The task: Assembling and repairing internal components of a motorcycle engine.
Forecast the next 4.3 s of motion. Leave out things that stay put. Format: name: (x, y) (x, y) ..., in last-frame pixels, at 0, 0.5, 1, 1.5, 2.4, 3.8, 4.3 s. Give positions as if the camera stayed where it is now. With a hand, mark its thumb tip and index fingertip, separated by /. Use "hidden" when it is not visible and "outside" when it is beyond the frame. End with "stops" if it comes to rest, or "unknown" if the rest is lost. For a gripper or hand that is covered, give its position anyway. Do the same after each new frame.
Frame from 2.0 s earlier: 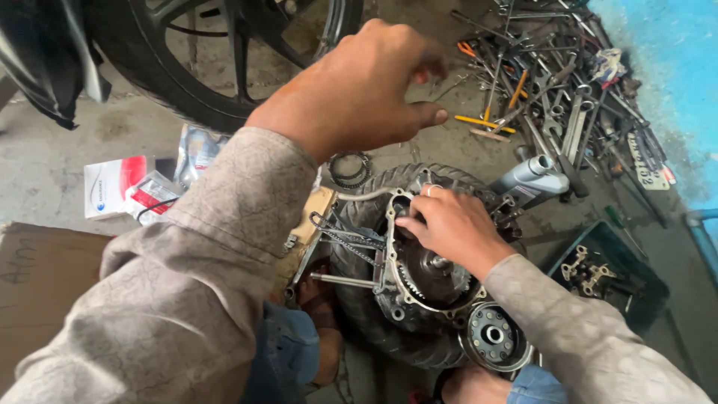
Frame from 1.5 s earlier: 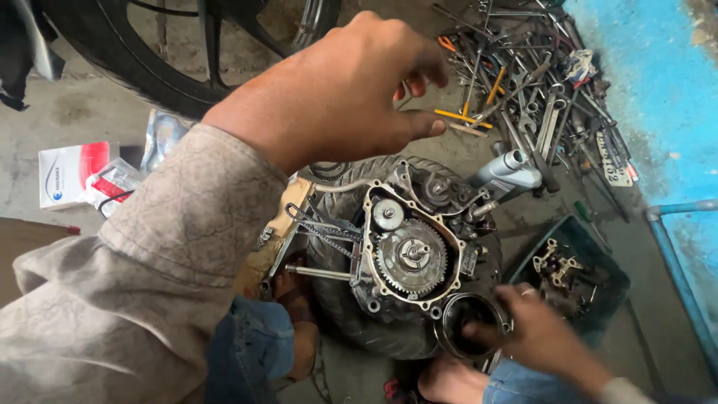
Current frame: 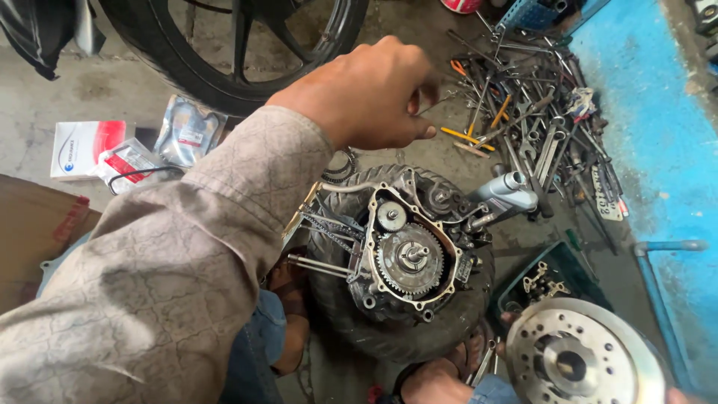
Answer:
round metal flywheel rotor: (574, 359) (521, 311) (431, 253) (428, 254) (431, 246) (431, 246) (425, 249)
left hand: (430, 134)/(426, 102) (427, 127)/(429, 96) (423, 182)/(401, 148) (420, 259)/(389, 258) (388, 268)/(412, 251) (415, 259)/(407, 249) (406, 256)/(390, 243)
right hand: (619, 399)/(597, 343) (513, 350)/(521, 264) (422, 295)/(432, 208) (437, 297)/(427, 208) (439, 291)/(440, 201) (432, 285)/(445, 203) (424, 289)/(449, 206)

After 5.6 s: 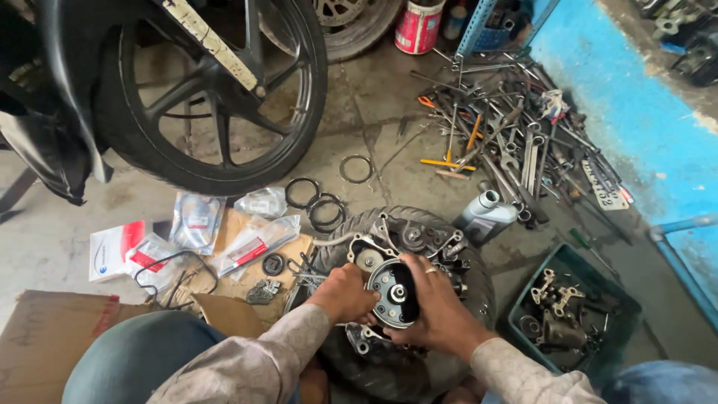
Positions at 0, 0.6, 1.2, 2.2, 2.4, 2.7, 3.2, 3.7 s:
round metal flywheel rotor: (394, 294) (392, 291) (393, 293) (393, 291) (392, 290) (392, 290) (382, 306) (355, 284)
left hand: (379, 296)/(374, 297) (378, 299)/(365, 291) (377, 297)/(369, 294) (378, 293)/(366, 284) (376, 289)/(365, 277) (374, 293)/(365, 280) (309, 287)/(297, 268) (285, 326)/(282, 301)
right hand: (390, 335)/(405, 252) (389, 333)/(400, 248) (393, 335)/(400, 250) (387, 329)/(399, 250) (377, 324)/(403, 249) (377, 324)/(402, 248) (383, 340)/(343, 305) (345, 287)/(355, 232)

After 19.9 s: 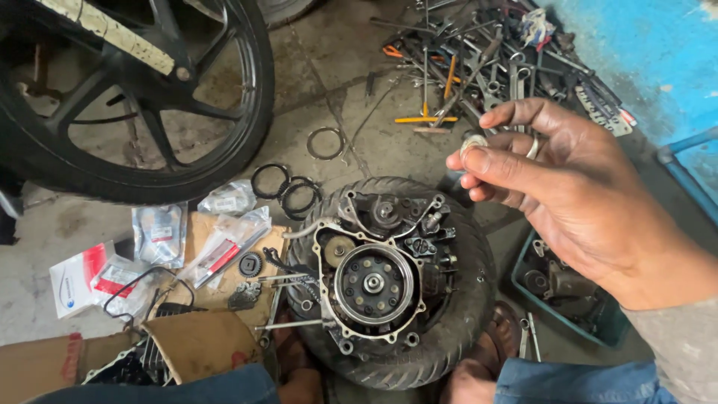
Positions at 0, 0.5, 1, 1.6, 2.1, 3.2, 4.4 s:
small silver flange nut: (475, 147) (484, 123) (483, 132) (466, 145) (459, 155) (440, 178) hidden
right hand: (484, 156)/(484, 126) (496, 128)/(494, 103) (512, 134)/(481, 114) (494, 144)/(466, 126) (484, 154)/(461, 135) (458, 195)/(433, 168) (397, 352)/(378, 330)

